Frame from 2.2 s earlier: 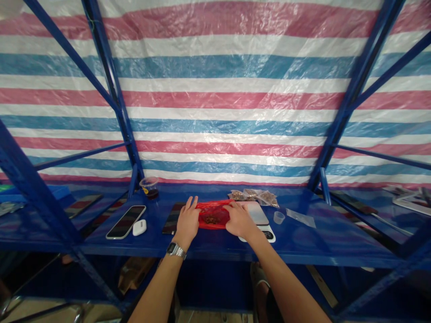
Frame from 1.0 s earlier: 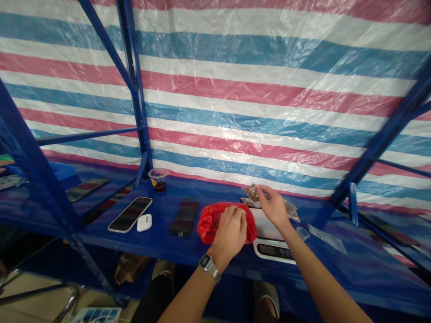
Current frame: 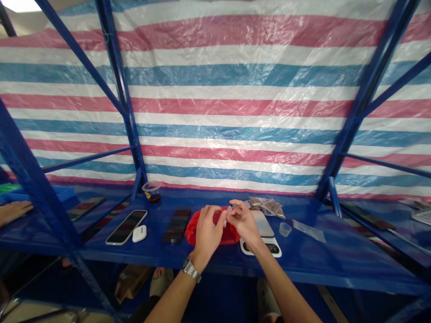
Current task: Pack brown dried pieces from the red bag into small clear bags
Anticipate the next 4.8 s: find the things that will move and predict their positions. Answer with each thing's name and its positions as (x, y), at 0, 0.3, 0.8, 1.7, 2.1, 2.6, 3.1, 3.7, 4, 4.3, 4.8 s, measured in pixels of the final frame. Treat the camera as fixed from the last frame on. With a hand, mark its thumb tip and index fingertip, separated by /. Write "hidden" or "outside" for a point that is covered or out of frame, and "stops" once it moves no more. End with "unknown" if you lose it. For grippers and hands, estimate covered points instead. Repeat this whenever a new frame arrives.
small clear zip bag: (228, 215) (226, 220) (229, 227) (228, 213) (218, 213) (212, 212) (216, 209) (298, 226) stops
small clear zip bag: hidden hidden hidden hidden hidden hidden hidden hidden (262, 204) (260, 205) (226, 209)
left hand: (224, 212)/(222, 212) (227, 215)/(227, 220) (221, 215)/(221, 222) (218, 218)/(220, 203) (220, 221)/(218, 205) (220, 220)/(218, 204) (218, 219)/(216, 200) (212, 217)/(215, 204) (216, 216)/(220, 204) (219, 216)/(224, 204) (230, 210)/(229, 211)

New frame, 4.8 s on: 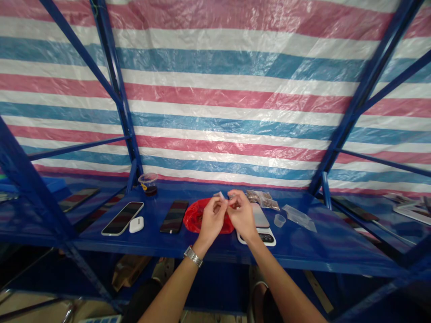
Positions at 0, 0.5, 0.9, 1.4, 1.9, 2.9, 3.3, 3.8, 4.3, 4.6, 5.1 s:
small clear zip bag: (224, 200) (216, 212) (218, 207) (218, 200) (216, 203) (273, 211) (294, 214) (298, 218) stops
small clear zip bag: hidden hidden hidden hidden hidden hidden (269, 202) (268, 202) (229, 200) (223, 200) (215, 208)
left hand: (228, 201)/(228, 202) (217, 203)/(216, 212) (215, 203)/(213, 211) (210, 205)/(211, 196) (218, 212)/(217, 194) (213, 208)/(217, 193) (208, 210)/(213, 197) (213, 210)/(220, 198) (223, 202)/(225, 209) (221, 203)/(221, 207) (219, 202)/(216, 208)
right hand: (227, 202)/(230, 193) (218, 209)/(220, 199) (225, 201)/(228, 197) (225, 196)/(229, 193) (220, 200)/(223, 193) unknown

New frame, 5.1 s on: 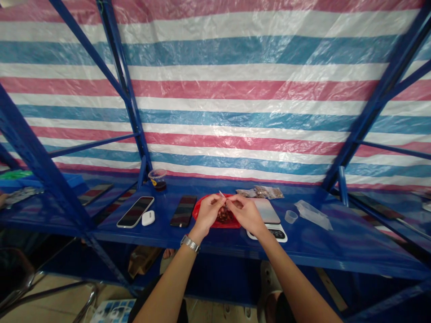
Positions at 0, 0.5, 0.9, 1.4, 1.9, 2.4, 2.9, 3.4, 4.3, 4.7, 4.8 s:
small clear zip bag: (224, 204) (226, 204) (226, 196) (226, 197) (226, 195) (274, 187) (307, 211) (310, 215) stops
small clear zip bag: hidden hidden hidden hidden hidden hidden (266, 192) (261, 191) (236, 204) (233, 209) (232, 209)
left hand: (227, 198)/(224, 203) (227, 201)/(224, 207) (222, 198)/(221, 203) (227, 210)/(219, 187) (221, 204)/(222, 189) (227, 204)/(225, 185) (217, 201)/(217, 186) (220, 203)/(222, 191) (237, 205)/(237, 206) (231, 201)/(231, 208) (229, 201)/(229, 208)
right hand: (226, 201)/(224, 204) (230, 200)/(230, 203) (233, 192)/(230, 197) (229, 193)/(234, 191) (232, 193)/(231, 191) (284, 189)/(288, 180) (316, 220)/(307, 209) (271, 193)/(271, 192) (234, 209)/(233, 211) (229, 206)/(229, 212) (228, 204)/(228, 210)

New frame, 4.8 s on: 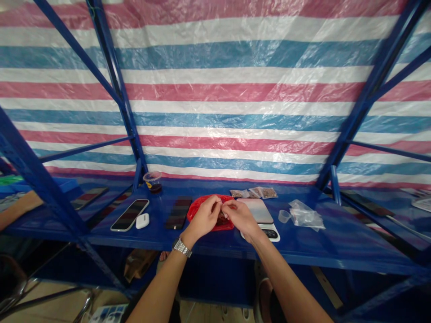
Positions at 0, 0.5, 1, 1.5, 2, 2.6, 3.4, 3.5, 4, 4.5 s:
small clear zip bag: (222, 211) (215, 199) (222, 198) (224, 198) (222, 196) (297, 193) (305, 214) stops
small clear zip bag: hidden hidden hidden hidden hidden (258, 193) (258, 193) (258, 193) (255, 190) (215, 202)
left hand: (222, 202)/(222, 209) (210, 196)/(212, 201) (222, 211)/(218, 191) (221, 208)/(221, 190) (218, 208)/(219, 191) (217, 206)/(218, 190) (223, 204)/(226, 191) (222, 204)/(225, 192) (218, 201)/(222, 191) (220, 196)/(220, 199)
right hand: (221, 205)/(221, 211) (224, 194)/(224, 197) (222, 198)/(228, 188) (230, 194)/(232, 185) (228, 196)/(229, 187) (307, 198)/(309, 193) (268, 195)/(268, 195) (261, 192)/(262, 195) (260, 181)/(257, 187) (222, 206)/(215, 206)

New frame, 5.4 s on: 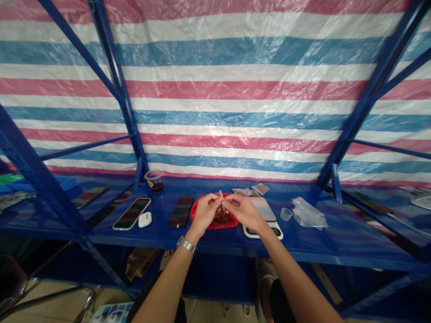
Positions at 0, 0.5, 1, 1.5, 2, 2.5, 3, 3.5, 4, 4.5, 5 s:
small clear zip bag: (221, 204) (222, 204) (224, 205) (225, 206) (224, 198) (224, 195) (221, 195) (222, 193) (224, 192) (245, 183) (307, 213)
left hand: (225, 198)/(223, 204) (225, 197)/(223, 204) (226, 199)/(224, 208) (226, 199)/(225, 207) (222, 199)/(219, 204) (214, 195)/(213, 196) (221, 205)/(218, 189) (217, 205)/(217, 186) (217, 205)/(221, 186) (218, 202)/(217, 183) (209, 199)/(210, 184)
right hand: (223, 202)/(222, 206) (223, 203)/(222, 206) (227, 202)/(226, 208) (226, 203)/(225, 208) (231, 191)/(231, 193) (232, 190)/(235, 188) (225, 194)/(224, 187) (229, 193)/(227, 184) (232, 194)/(229, 185) (262, 185)/(258, 179) (317, 210)/(312, 201)

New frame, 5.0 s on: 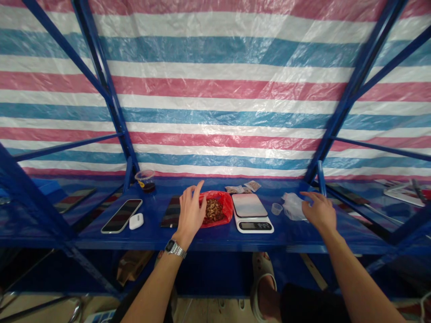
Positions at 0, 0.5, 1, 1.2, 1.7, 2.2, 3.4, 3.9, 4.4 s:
small clear zip bag: (236, 189) (236, 189) (231, 190) (229, 187) (231, 197) (226, 193) (211, 199) (213, 195) (214, 193)
left hand: (202, 198)/(203, 182) (204, 199)/(206, 185) (199, 200)/(202, 186) (202, 199)/(205, 186) (215, 192)/(217, 196) (215, 193)/(216, 196) (213, 195)/(215, 197) (209, 197)/(209, 201) (205, 198)/(203, 189)
right hand: (304, 204)/(300, 196) (263, 189)/(262, 188) (239, 184)/(243, 192) (236, 182)/(236, 187) (237, 189)/(233, 188) (226, 192)/(224, 188) (212, 198)/(214, 192) (220, 192)/(220, 188) (220, 188)/(225, 185)

